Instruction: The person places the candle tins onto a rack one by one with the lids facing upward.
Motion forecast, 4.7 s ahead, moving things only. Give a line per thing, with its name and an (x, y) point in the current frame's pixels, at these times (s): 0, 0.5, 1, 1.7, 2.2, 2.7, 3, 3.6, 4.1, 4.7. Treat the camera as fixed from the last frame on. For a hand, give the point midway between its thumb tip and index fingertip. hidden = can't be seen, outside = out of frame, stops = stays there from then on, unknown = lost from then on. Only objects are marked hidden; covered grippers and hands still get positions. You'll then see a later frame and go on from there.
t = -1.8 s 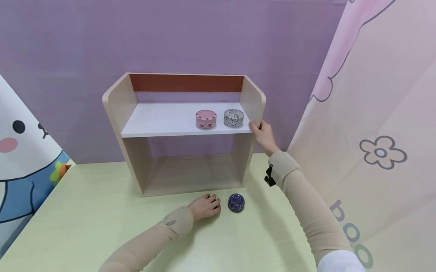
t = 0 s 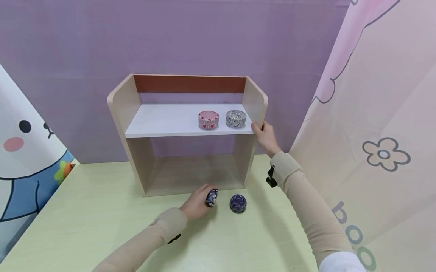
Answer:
navy floral candle tin: (211, 198) (211, 194) (212, 193) (213, 194) (213, 190) (210, 186) (208, 182) (198, 163) (190, 142) (180, 122)
left hand: (213, 197) (215, 195) (216, 194) (215, 194) (216, 190) (213, 187) (210, 183) (200, 163) (193, 141) (182, 121)

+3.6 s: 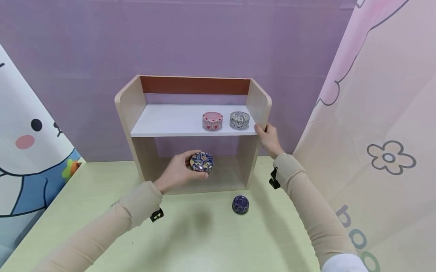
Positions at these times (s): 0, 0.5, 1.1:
navy floral candle tin: (202, 163) (194, 142) (184, 122)
left hand: (203, 163) (196, 141) (186, 121)

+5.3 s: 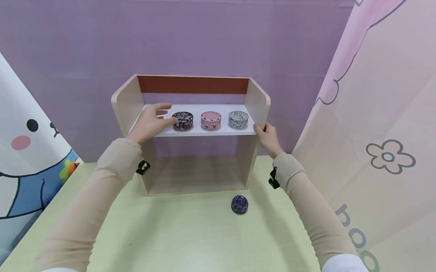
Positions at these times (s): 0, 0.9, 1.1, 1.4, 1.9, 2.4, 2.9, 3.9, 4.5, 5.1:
left hand: (173, 112) (210, 178) (216, 194) (221, 208) (231, 212) (239, 208) (243, 211) (240, 209) (236, 206) (232, 203)

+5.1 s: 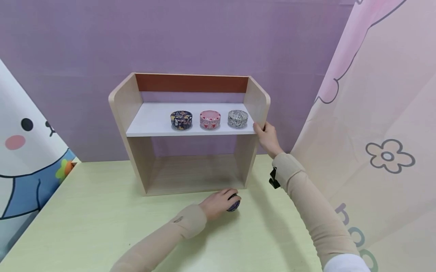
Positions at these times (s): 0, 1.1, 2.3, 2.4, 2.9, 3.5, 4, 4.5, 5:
purple patterned candle tin: (233, 202) (225, 202) (204, 183) (201, 180) (186, 165) (167, 142) (153, 121) stops
left hand: (232, 203) (227, 203) (207, 184) (204, 181) (189, 165) (169, 140) (154, 119) (152, 114) (151, 116)

